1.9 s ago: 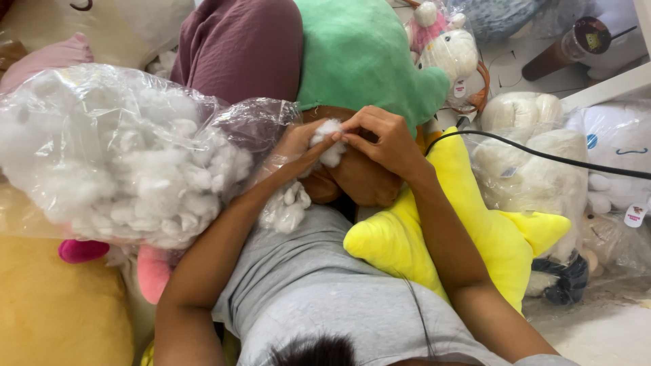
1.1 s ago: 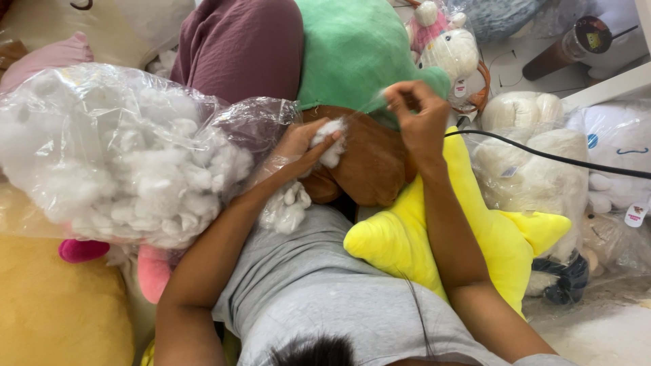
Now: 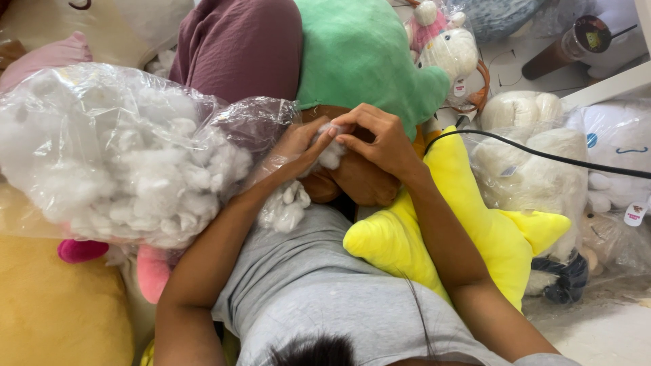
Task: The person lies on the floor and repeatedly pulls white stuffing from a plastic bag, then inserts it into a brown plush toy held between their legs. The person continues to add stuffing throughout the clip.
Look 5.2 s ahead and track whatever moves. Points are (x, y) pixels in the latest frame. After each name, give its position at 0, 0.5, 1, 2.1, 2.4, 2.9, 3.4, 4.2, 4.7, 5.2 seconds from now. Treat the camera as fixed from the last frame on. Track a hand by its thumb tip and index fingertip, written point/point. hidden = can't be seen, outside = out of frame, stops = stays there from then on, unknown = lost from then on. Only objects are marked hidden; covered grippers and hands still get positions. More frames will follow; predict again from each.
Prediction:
right hand: (333, 137)/(332, 122) (382, 92)/(383, 93) (391, 127)/(382, 124) (392, 108)/(417, 63) (396, 109)/(404, 68) (331, 136)/(325, 117) (334, 131)/(339, 129) (388, 109)/(391, 101) (389, 136)/(373, 125) (335, 141)/(330, 114)

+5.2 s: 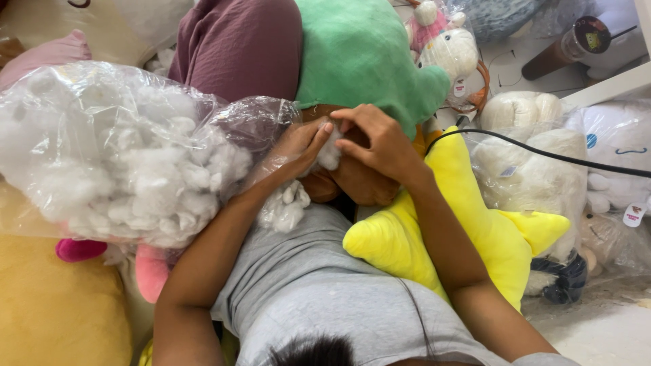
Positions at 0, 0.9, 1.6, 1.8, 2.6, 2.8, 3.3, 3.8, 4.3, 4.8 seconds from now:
right hand: (335, 140)/(330, 113) (351, 117)/(355, 115) (385, 132)/(382, 134) (379, 115)/(378, 119) (349, 118)/(351, 118) (378, 94)/(383, 94) (390, 119)/(378, 121) (331, 133)/(326, 123) (353, 109)/(356, 105) (390, 135)/(390, 135)

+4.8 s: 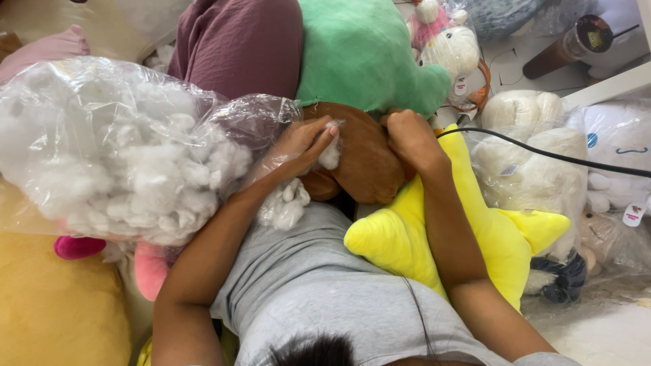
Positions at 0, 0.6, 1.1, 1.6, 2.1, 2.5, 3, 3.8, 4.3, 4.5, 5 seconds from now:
left hand: (333, 131)/(329, 143) (333, 128)/(330, 143) (327, 135)/(335, 136) (335, 141)/(330, 146) (335, 132)/(328, 143) (335, 130)/(330, 142) (332, 151)/(336, 135) (341, 142)/(335, 115) (339, 132)/(338, 127) (339, 133)/(336, 129) (335, 128)/(337, 132)
right hand: (391, 135)/(390, 134) (351, 128)/(336, 108) (348, 121)/(345, 105) (331, 134)/(331, 130) (380, 100)/(380, 97) (384, 91)/(389, 89) (378, 106)/(359, 107) (336, 128)/(336, 126) (341, 122)/(347, 121) (333, 129)/(337, 126) (339, 125)/(340, 125)

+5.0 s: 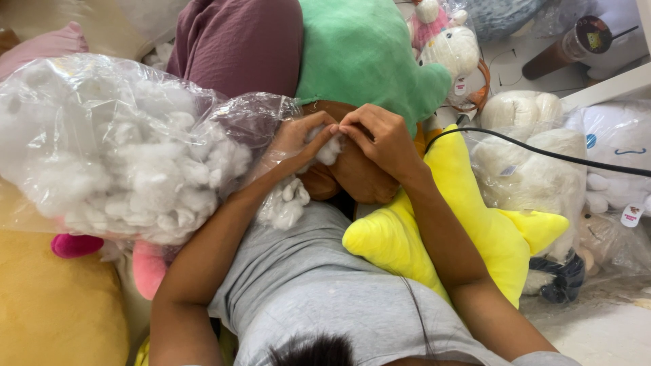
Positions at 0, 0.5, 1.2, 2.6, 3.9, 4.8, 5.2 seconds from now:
wad of white stuffing: (327, 145) (324, 141) (323, 123) (314, 122) (325, 129) stops
left hand: (337, 128)/(338, 131) (332, 120)/(336, 128) (325, 123)/(321, 86) (318, 110)/(315, 95) (338, 129)/(336, 126) (334, 123)/(336, 126) (335, 124)/(331, 123)
right hand: (340, 125)/(342, 124) (417, 74)/(420, 79) (385, 98)/(374, 102) (403, 77)/(407, 74) (370, 97)/(369, 89) (418, 73)/(418, 74) (373, 128)/(369, 125)

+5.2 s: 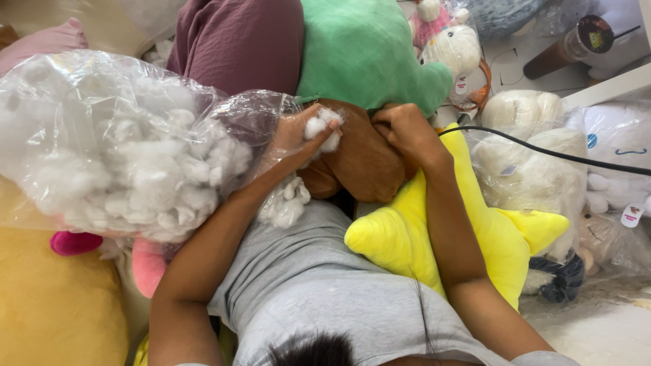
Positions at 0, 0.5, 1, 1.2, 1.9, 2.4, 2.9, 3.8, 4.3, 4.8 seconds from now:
left hand: (336, 124)/(332, 123) (341, 127)/(335, 126) (339, 136)/(334, 133) (340, 134)/(330, 135) stops
right hand: (374, 127)/(370, 125) (364, 111)/(359, 102) (349, 118)/(350, 116) (375, 96)/(377, 93) (380, 117)/(382, 114) (396, 98)/(389, 92) (375, 125)/(378, 129) (340, 126)/(339, 122) (373, 95)/(377, 91) (378, 96)/(381, 94)

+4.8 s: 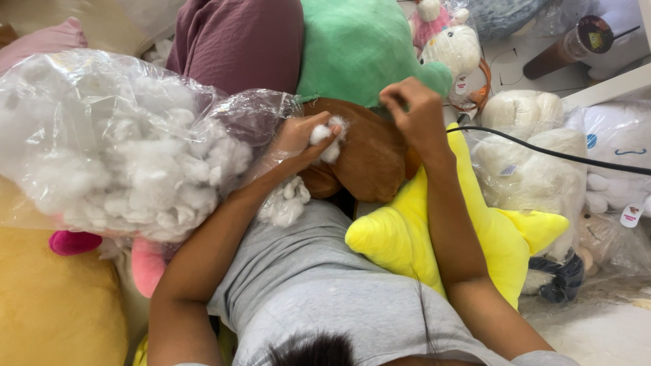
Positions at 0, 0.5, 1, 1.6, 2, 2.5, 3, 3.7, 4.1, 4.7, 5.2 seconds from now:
left hand: (342, 134)/(329, 138) (339, 131)/(326, 137) (336, 128)/(331, 133) (336, 127)/(333, 130) (335, 125)/(320, 136) (336, 125)/(328, 129) (335, 128)/(329, 130) (336, 129)/(329, 132) (337, 129)/(328, 132) (330, 115)/(330, 136) (335, 127)/(331, 133)
right hand: (378, 96)/(382, 94) (352, 119)/(348, 96) (333, 127)/(335, 122) (375, 95)/(379, 92) (403, 78)/(407, 79) (383, 117)/(373, 117) (381, 123)/(384, 124) (374, 108)/(385, 108) (362, 104)/(379, 124) (333, 130)/(328, 108) (339, 122)/(343, 123)

